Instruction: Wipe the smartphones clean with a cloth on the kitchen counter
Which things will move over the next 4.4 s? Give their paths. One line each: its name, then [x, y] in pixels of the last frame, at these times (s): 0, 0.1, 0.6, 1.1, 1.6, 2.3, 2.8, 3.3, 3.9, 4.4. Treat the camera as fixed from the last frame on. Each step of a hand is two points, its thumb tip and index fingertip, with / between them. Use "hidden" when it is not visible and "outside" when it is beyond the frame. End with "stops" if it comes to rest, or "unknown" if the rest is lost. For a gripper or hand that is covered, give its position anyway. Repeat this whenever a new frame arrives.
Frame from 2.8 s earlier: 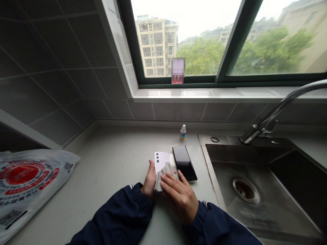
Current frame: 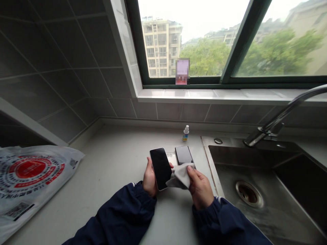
small lilac smartphone: [161, 169] [164, 171] [168, 172] [167, 184] [167, 181] [167, 173] [168, 183] [166, 176] [166, 173] [168, 182]
light grey cleaning cloth: [181, 176] [188, 167] [167, 172] [174, 165] [171, 169] [161, 184] [176, 165] [169, 172] [162, 183] [176, 165]
left hand: [151, 157]/[171, 163] [153, 158]/[174, 167] [158, 161]/[178, 166] [161, 165]/[176, 163] [160, 162]/[176, 165] [154, 158]/[176, 171] [159, 163]/[179, 162] [155, 158]/[175, 159] [153, 158]/[172, 163] [158, 163]/[177, 160]
right hand: [188, 167]/[180, 168] [194, 166]/[187, 163] [161, 204]/[161, 177] [168, 190]/[169, 169] [168, 192]/[166, 173] [163, 204]/[155, 194] [170, 187]/[170, 167] [172, 188]/[167, 175] [162, 208]/[154, 190] [171, 187]/[171, 167]

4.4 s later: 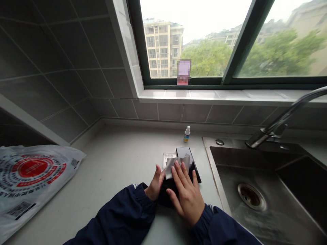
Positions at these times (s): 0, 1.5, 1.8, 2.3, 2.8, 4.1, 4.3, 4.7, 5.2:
small lilac smartphone: [169, 183] [169, 183] [167, 178] [166, 172] [168, 174] [165, 161] [164, 159] [164, 161] [169, 161]
light grey cleaning cloth: [177, 166] [175, 167] [170, 175] [162, 183] [163, 184] [172, 177] [170, 180] [165, 186] [165, 186]
left hand: [159, 163]/[178, 161] [158, 162]/[177, 160] [155, 158]/[173, 157] [151, 158]/[171, 158] [153, 160]/[172, 161] [158, 156]/[170, 153] [159, 156]/[167, 152] [165, 161]/[162, 152] [166, 163]/[159, 151]
right hand: [172, 188]/[172, 168] [173, 187]/[171, 169] [172, 191]/[166, 179] [166, 199]/[160, 197] [164, 200]/[158, 200] [176, 187]/[170, 184] [176, 187]/[170, 185] [174, 189]/[168, 188] [175, 189]/[168, 187]

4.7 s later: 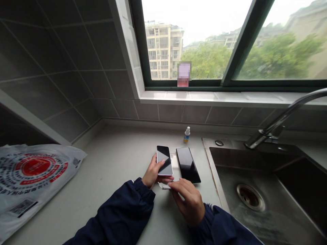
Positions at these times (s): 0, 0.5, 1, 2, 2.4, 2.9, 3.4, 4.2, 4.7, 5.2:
large smartphone with pale green back: [188, 165] [188, 165] [188, 165] [187, 166] [187, 165] [187, 164] [188, 160] [168, 181] [172, 191] [172, 200]
light grey cleaning cloth: [165, 185] [165, 185] [170, 183] [198, 176] [196, 182] [200, 184] [201, 181] [191, 196] [203, 167] [183, 175]
left hand: [166, 161]/[163, 153] [167, 163]/[159, 151] [164, 160]/[159, 153] [165, 161]/[161, 151] [166, 163]/[163, 153] [166, 163]/[162, 151] [160, 158]/[162, 152] [156, 160]/[178, 169] [165, 165]/[185, 176] [170, 168]/[192, 182]
right hand: [174, 188]/[168, 187] [175, 189]/[168, 186] [176, 188]/[170, 183] [192, 170]/[197, 163] [191, 170]/[196, 160] [192, 169]/[194, 167] [196, 166]/[195, 164] [187, 173]/[183, 180] [205, 163]/[202, 159] [185, 181]/[180, 168]

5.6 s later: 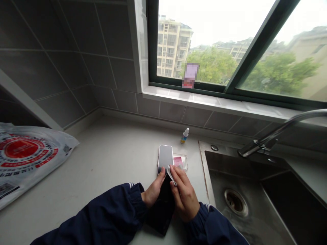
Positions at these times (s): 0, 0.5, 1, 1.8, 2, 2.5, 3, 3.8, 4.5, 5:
large smartphone with pale green back: [163, 202] [162, 197] [164, 195] [163, 195] [163, 195] [162, 193] [163, 195] [164, 199] stops
light grey cleaning cloth: [172, 176] [171, 179] [170, 192] [175, 198] [174, 198] [169, 203] [171, 200] [178, 189] [180, 177] [174, 179]
left hand: [167, 167]/[182, 169] [161, 163]/[179, 172] [160, 162]/[180, 179] unknown
right hand: [173, 184]/[170, 168] [163, 200]/[159, 181] [163, 236]/[158, 207] [176, 215]/[171, 189] [174, 224]/[167, 199] [169, 233]/[161, 216] [169, 230]/[164, 206] [180, 201]/[174, 183] [179, 188]/[180, 170] [169, 199]/[166, 177]

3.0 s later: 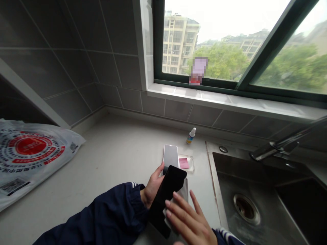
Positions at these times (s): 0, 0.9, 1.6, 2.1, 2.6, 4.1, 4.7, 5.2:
large smartphone with pale green back: [168, 199] [169, 203] [170, 201] [170, 203] [170, 203] [173, 199] [173, 198] [174, 194]
light grey cleaning cloth: [177, 206] [184, 193] [186, 180] [179, 182] [181, 182] [187, 180] [183, 180] [175, 192]
right hand: [175, 239]/[169, 211] [186, 207]/[180, 187] [185, 192]/[186, 173] [174, 203]/[171, 180] [176, 204]/[173, 182] [184, 201]/[177, 183] [184, 199]/[177, 181] outside/[159, 209]

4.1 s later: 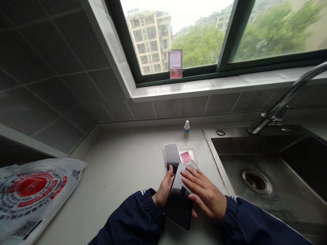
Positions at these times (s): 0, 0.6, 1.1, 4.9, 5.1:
large smartphone with pale green back: [180, 196] [180, 195] [180, 190] hidden [179, 206]
light grey cleaning cloth: [189, 174] [186, 175] [180, 189] [186, 178] [185, 178]
right hand: [191, 194]/[181, 179] [190, 193]/[180, 178] outside/[168, 209] [187, 211]/[184, 182] [186, 212]/[182, 180]

